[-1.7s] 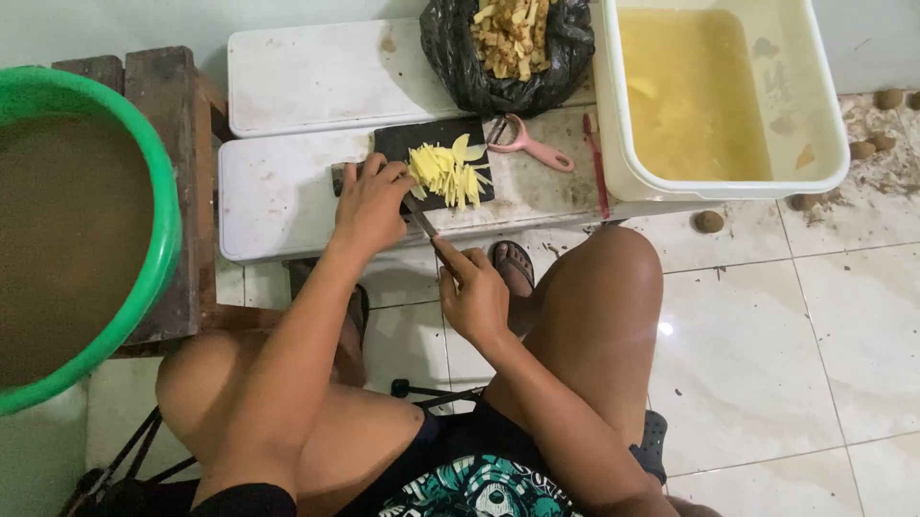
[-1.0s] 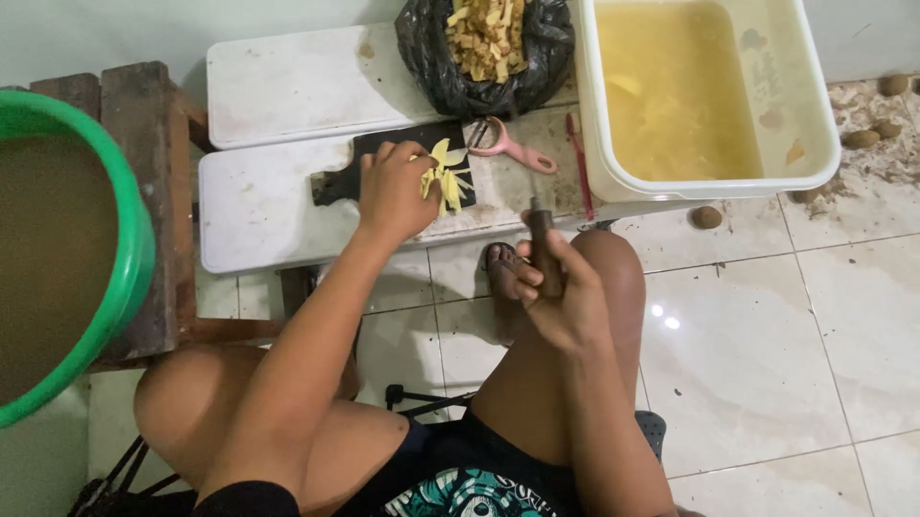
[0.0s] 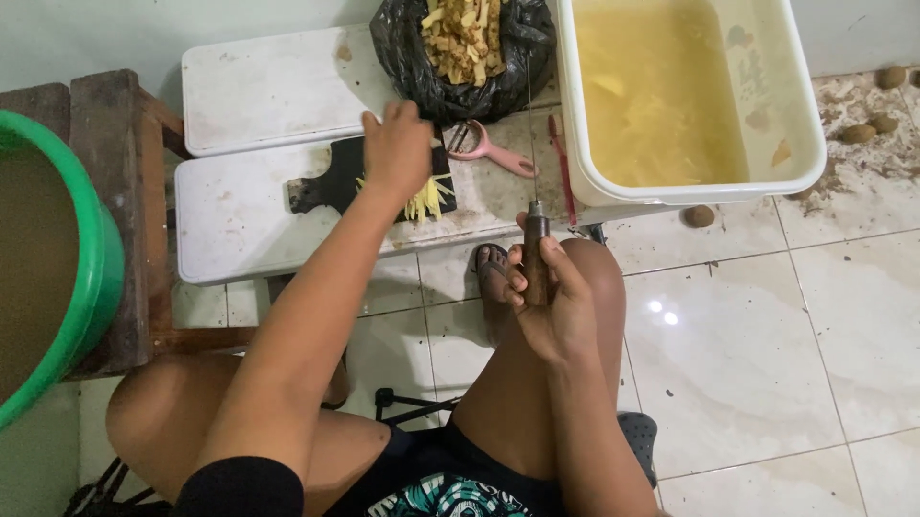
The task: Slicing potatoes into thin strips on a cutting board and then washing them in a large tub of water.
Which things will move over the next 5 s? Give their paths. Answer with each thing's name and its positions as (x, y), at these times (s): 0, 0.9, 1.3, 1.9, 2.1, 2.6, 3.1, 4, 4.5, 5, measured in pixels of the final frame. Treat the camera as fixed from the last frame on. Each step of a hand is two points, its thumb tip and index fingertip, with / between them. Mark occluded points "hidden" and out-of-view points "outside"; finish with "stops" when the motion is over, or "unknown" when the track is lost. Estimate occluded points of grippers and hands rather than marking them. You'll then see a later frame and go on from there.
knife with wooden handle: (535, 187) (380, 237) (363, 242) (363, 240) (362, 237) (374, 249) (368, 243) (360, 240) (381, 248) (360, 245)
left hand: (426, 141)/(426, 142) (329, 204)/(332, 194) (334, 205)/(337, 208) stops
right hand: (547, 244)/(520, 218) (401, 279)/(410, 257) (384, 282)/(376, 253) (383, 284)/(375, 251) (380, 279)/(372, 247) (402, 304)/(393, 274) (388, 288)/(380, 259) (377, 283)/(371, 250) (401, 298)/(394, 269) (379, 288)/(370, 257)

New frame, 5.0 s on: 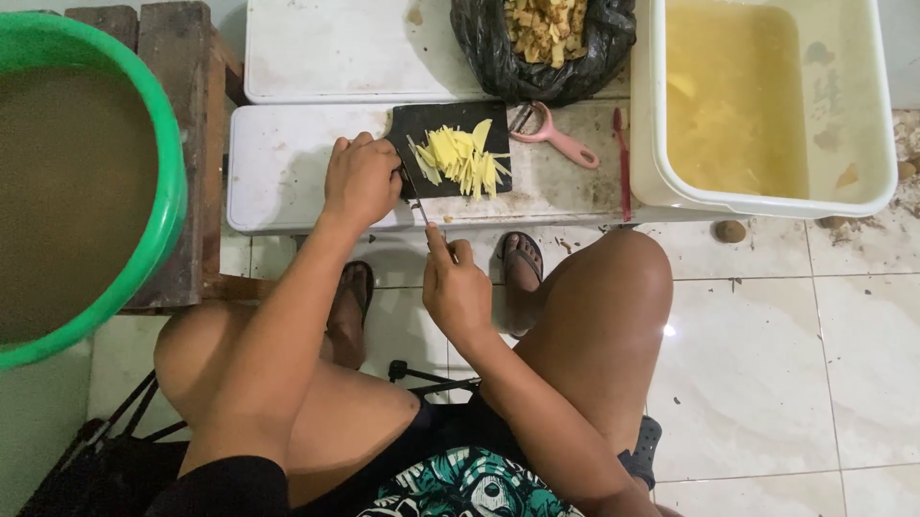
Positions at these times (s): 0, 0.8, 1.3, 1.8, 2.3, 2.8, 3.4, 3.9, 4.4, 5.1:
knife with wooden handle: (423, 213) (440, 215) (420, 212) (437, 221) (421, 217) (419, 215) (431, 223) (442, 215) (557, 183) (554, 184)
thin pale potato slice: (401, 171) (402, 169) (399, 173) (397, 174) (395, 168) (392, 166) (402, 166) (373, 135) hidden hidden
yellow potato slice: (480, 132) (480, 132) (480, 132) (480, 132) (480, 132) (480, 132) (480, 132) (480, 132) (480, 132) (493, 103)
left hand: (393, 174)/(395, 173) (395, 174)/(396, 178) (394, 178)/(392, 177) (395, 176)/(396, 175) (381, 171)/(385, 169) (384, 170)/(387, 168) (384, 165)/(389, 165) (374, 148)/(373, 137) (470, 144)/(466, 130) (487, 115)/(494, 116)
right hand: (435, 257)/(431, 226) (452, 266)/(449, 237) (433, 260)/(429, 229) (450, 275)/(447, 245) (438, 268)/(431, 235) (434, 266)/(431, 233) (457, 276)/(448, 246) (462, 258)/(460, 229) (567, 235)/(575, 201) (562, 232)/(570, 196)

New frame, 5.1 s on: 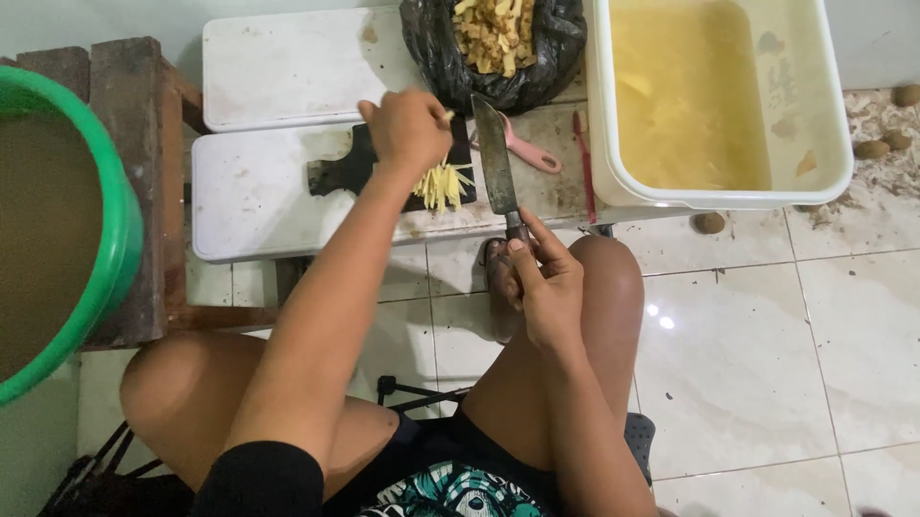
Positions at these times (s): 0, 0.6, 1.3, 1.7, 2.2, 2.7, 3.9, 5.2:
knife with wooden handle: (503, 195) (393, 227) (397, 219) (386, 223) stops
yellow potato slice: (447, 116) (356, 183) (364, 183) stops
left hand: (443, 129)/(449, 130) (344, 185)/(342, 174) (349, 183)/(352, 183) (359, 195)/(361, 193) (363, 195)/(363, 187) (359, 194)/(360, 191) stops
right hand: (514, 243)/(521, 206) (410, 265)/(411, 240) (414, 257)/(409, 231) (403, 262)/(396, 235) stops

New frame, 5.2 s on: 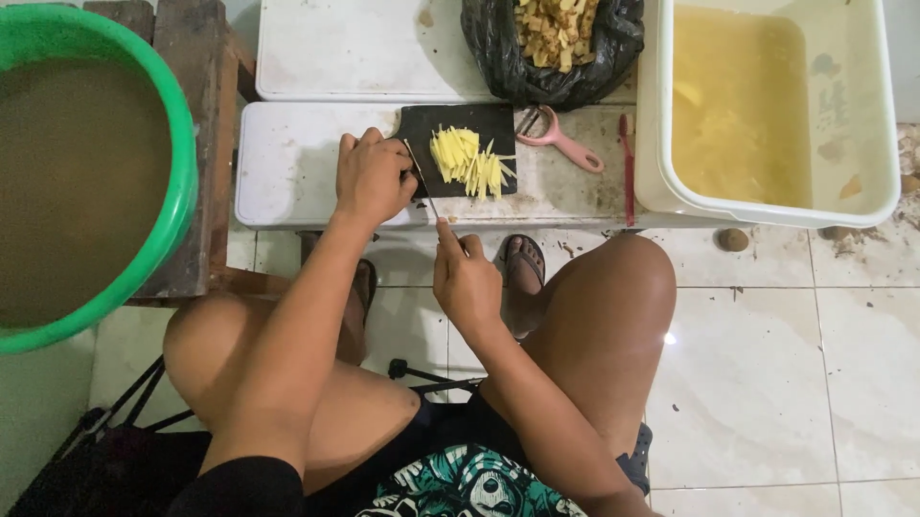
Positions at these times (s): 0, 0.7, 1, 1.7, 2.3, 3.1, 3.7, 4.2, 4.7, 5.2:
knife with wooden handle: (433, 207) (432, 210) (430, 210) (442, 212) (428, 212) (453, 217) (453, 208) (446, 213) (498, 195) (550, 189)
left hand: (409, 173)/(407, 175) (408, 175)/(404, 176) (408, 175)/(404, 177) (407, 175)/(404, 181) (398, 173)/(398, 169) (401, 168)/(403, 169) (416, 169)/(420, 162) (442, 179)/(434, 169) (434, 147)/(444, 135) (461, 140)/(468, 143)
right hand: (444, 248)/(440, 223) (443, 253)/(440, 229) (440, 255)/(437, 230) (451, 254)/(450, 229) (440, 255)/(436, 230) (467, 263)/(463, 238) (465, 249)/(461, 222) (459, 254)/(447, 227) (516, 243)/(521, 214) (564, 235)/(571, 209)

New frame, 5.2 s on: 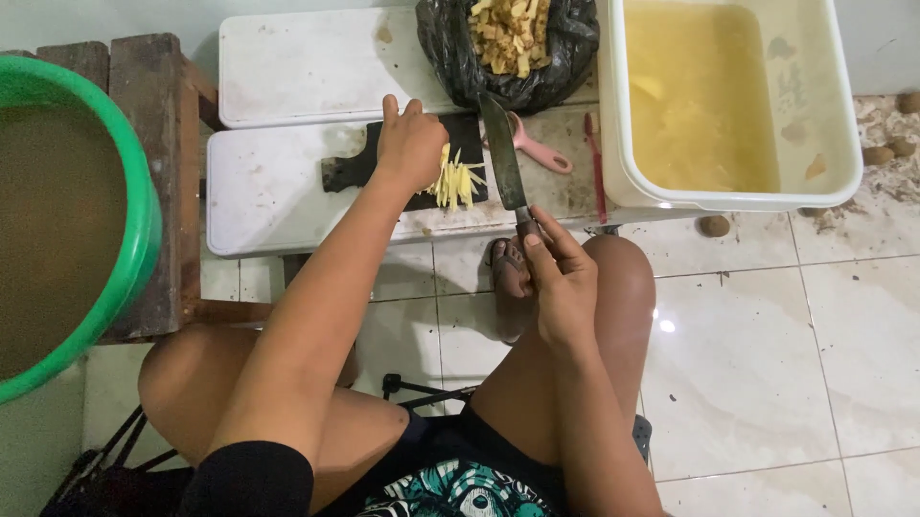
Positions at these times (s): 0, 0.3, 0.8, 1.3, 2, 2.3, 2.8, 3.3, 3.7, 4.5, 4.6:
knife with wooden handle: (513, 195) (514, 196) (449, 214) (413, 229) (409, 230) (410, 230) (410, 229) (421, 233) (409, 233) stops
small potato slice: hidden hidden (362, 172) (374, 194) (388, 187) stops
left hand: (427, 152)/(434, 154) (420, 136)/(443, 137) (360, 181)/(362, 177) (376, 203)/(374, 194) (379, 199)/(381, 197) (381, 196)/(382, 193) (383, 194)/(384, 191) (382, 196)/(384, 197) (383, 199)/(382, 196) stops
right hand: (532, 241)/(536, 213) (530, 239)/(534, 208) (471, 257)/(471, 227) (431, 267)/(427, 242) (426, 273)/(420, 248) (427, 272)/(420, 249) (426, 271)/(419, 248) (438, 276)/(433, 254) (426, 274)/(421, 252) stops

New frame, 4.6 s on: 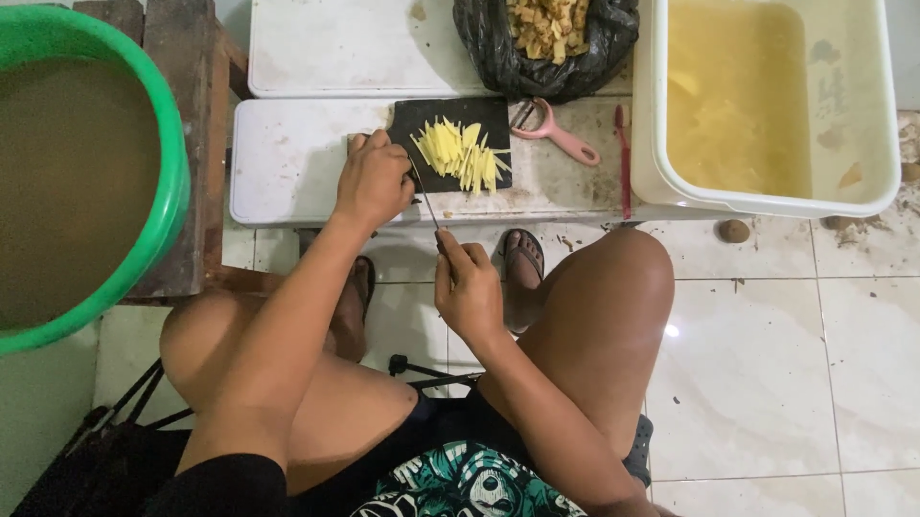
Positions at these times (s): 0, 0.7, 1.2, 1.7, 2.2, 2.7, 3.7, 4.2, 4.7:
knife with wooden handle: (433, 215) (440, 215) (431, 216) (436, 218) (429, 216) (438, 219) (449, 200) (431, 205) (417, 208)
small potato slice: (410, 168) (409, 170) (411, 171) (404, 175) (397, 171) (391, 169) hidden hidden hidden
left hand: (406, 178)/(402, 181) (405, 178)/(400, 183) (405, 178)/(400, 181) (401, 179)/(401, 180) (393, 176)/(395, 172) (400, 171)/(399, 168) (434, 167)/(422, 161) (441, 142)/(431, 144) (469, 140)/(475, 128)
right hand: (446, 258)/(441, 235) (454, 258)/(450, 237) (446, 260)/(441, 237) (452, 262)/(447, 240) (445, 261)/(440, 238) (456, 263)/(451, 240) (466, 241)/(451, 219) (446, 249)/(442, 220) (434, 257)/(430, 230)

